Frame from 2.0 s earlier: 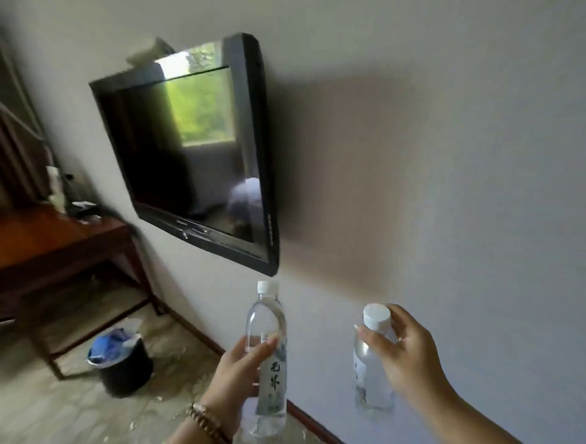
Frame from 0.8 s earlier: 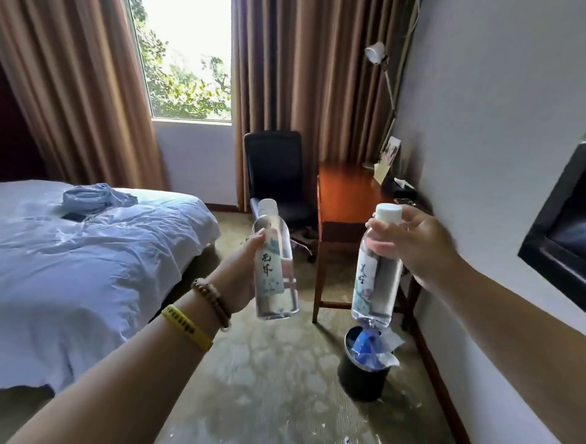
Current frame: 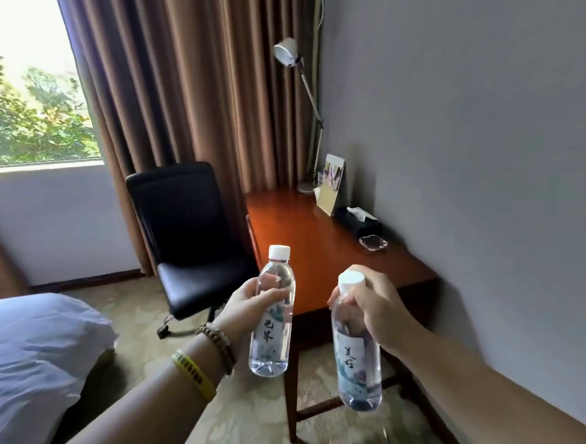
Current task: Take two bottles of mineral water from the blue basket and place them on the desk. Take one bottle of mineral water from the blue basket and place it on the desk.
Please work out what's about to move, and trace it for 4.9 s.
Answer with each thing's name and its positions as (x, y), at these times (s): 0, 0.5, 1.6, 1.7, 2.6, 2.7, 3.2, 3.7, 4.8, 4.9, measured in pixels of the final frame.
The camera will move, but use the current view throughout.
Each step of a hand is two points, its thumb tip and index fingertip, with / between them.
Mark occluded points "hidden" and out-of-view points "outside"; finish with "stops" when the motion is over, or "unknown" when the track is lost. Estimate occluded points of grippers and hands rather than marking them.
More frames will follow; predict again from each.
clear water bottle with white cap: (356, 346) (366, 275) (394, 235) (392, 234) (392, 233) (392, 233) (392, 233) (392, 233) hidden hidden
clear water bottle with white cap: (273, 314) (316, 245) (363, 239) (364, 239) (399, 246) (403, 241) (404, 238) (403, 236) hidden hidden
left hand: (288, 292)/(284, 283) (325, 233)/(320, 235) (367, 241)/(367, 234) (367, 242)/(368, 235) (392, 257)/(388, 250) (390, 258)/(383, 254) (392, 251)/(388, 252) (374, 240)/(374, 240) unknown
right hand: (346, 292)/(340, 299) (358, 246)/(367, 247) (391, 220)/(398, 223) (389, 219)/(396, 222) (401, 236)/(404, 236) (404, 236)/(409, 235) (405, 231)/(411, 229) (396, 241)/(410, 238) unknown

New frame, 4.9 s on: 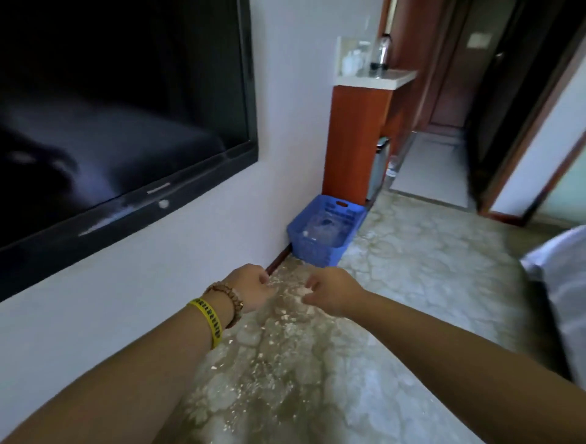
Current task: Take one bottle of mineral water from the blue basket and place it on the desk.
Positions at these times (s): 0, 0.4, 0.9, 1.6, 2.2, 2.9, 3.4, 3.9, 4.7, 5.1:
clear water bottle with white cap: hidden hidden hidden hidden (310, 229) (310, 229) (310, 229) (310, 229) (332, 176) (346, 125)
clear plastic bottle-pack wrap: (325, 229) (325, 229) (325, 229) (325, 229) (325, 229) (325, 229) (325, 229) (320, 225) (340, 178) (340, 178)
left hand: (276, 287)/(270, 287) (332, 234)/(328, 231) (364, 185)/(361, 182) (357, 160)/(351, 161) (328, 154)/(322, 157) (326, 210)/(322, 211) (315, 244)/(301, 238) (313, 244)/(301, 240) (330, 189)/(316, 187) (338, 127)/(332, 130)
right hand: (302, 299)/(308, 291) (359, 239)/(363, 234) (381, 188)/(383, 187) (376, 158)/(375, 158) (348, 151)/(350, 150) (333, 196)/(332, 198) (318, 229)/(316, 231) (308, 235)/(309, 236) (327, 179)/(326, 177) (330, 120)/(331, 119)

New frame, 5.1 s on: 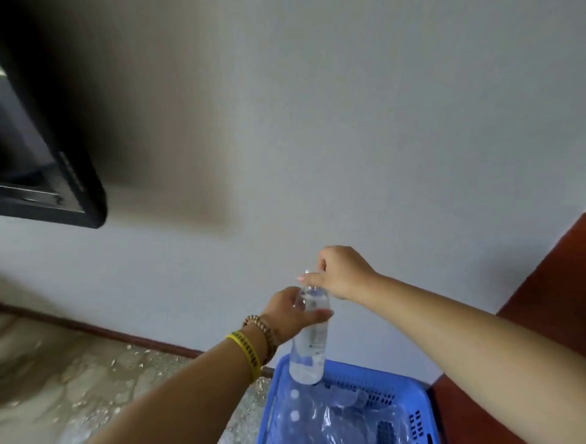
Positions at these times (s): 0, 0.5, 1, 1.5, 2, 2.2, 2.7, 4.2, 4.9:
clear water bottle with white cap: (309, 331) outside outside outside outside outside outside outside outside
left hand: (330, 313)/(316, 305) outside/(53, 272) outside outside outside outside outside outside outside
right hand: (296, 277)/(323, 278) outside/(6, 239) unknown

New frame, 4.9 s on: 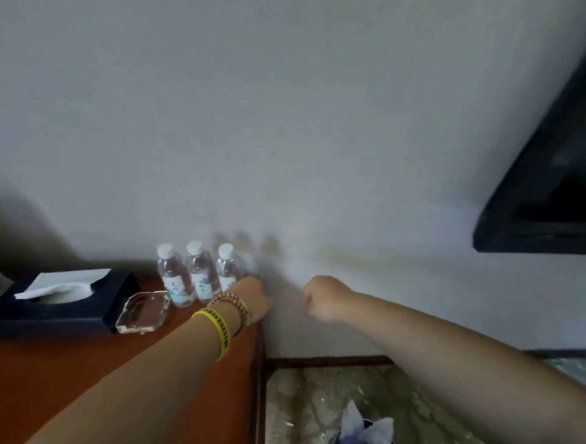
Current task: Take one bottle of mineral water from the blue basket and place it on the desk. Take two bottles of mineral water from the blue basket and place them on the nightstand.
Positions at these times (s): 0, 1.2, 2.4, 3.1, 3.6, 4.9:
left hand: (267, 294)/(262, 297) outside outside outside outside outside
right hand: (312, 308)/(310, 319) outside outside outside outside outside

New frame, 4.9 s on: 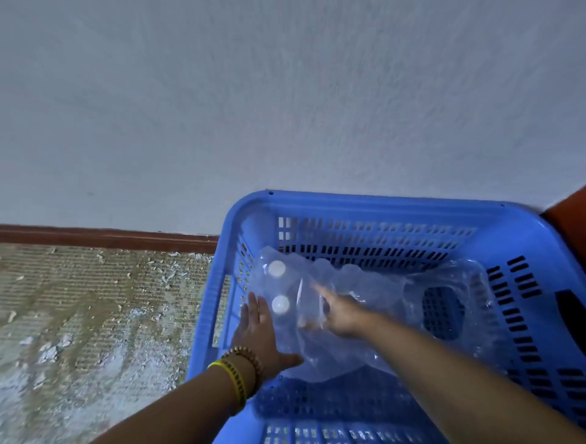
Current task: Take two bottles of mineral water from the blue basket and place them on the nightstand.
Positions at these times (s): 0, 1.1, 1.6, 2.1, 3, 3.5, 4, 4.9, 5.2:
clear water bottle with white cap: (286, 317) hidden hidden hidden (357, 298) hidden hidden hidden hidden
clear water bottle with white cap: (280, 282) hidden hidden hidden (428, 333) (418, 297) hidden hidden hidden
clear plastic bottle-pack wrap: (362, 320) (348, 306) (359, 344) (372, 337) (468, 357) (468, 357) (468, 357) hidden hidden
left hand: (305, 353)/(257, 291) (295, 340)/(262, 288) (305, 353)/(265, 304) (270, 322)/(261, 339) (346, 234)/(388, 275) unknown
right hand: (301, 326)/(309, 283) (290, 283)/(297, 287) unknown

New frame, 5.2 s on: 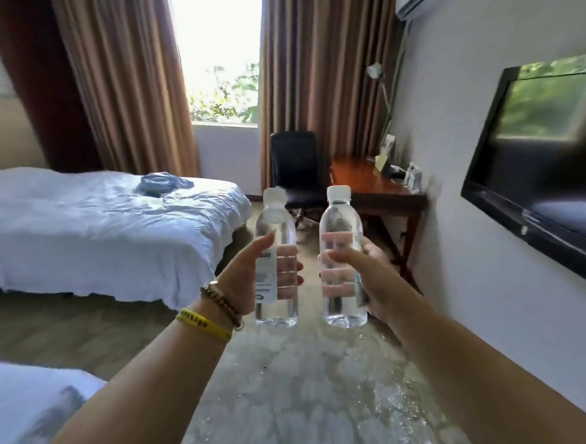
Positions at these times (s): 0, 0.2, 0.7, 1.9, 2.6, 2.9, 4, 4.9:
clear water bottle with white cap: (276, 261) (204, 238) (167, 210) outside outside outside outside outside
clear water bottle with white cap: (342, 259) (258, 235) (206, 202) (34, 182) outside outside outside outside
left hand: (282, 244)/(301, 257) (211, 217)/(226, 235) (174, 197)/(182, 207) outside outside outside outside outside
right hand: (327, 257)/(327, 240) (240, 234)/(247, 222) (192, 202)/(195, 194) (21, 184)/(24, 178) outside outside outside outside

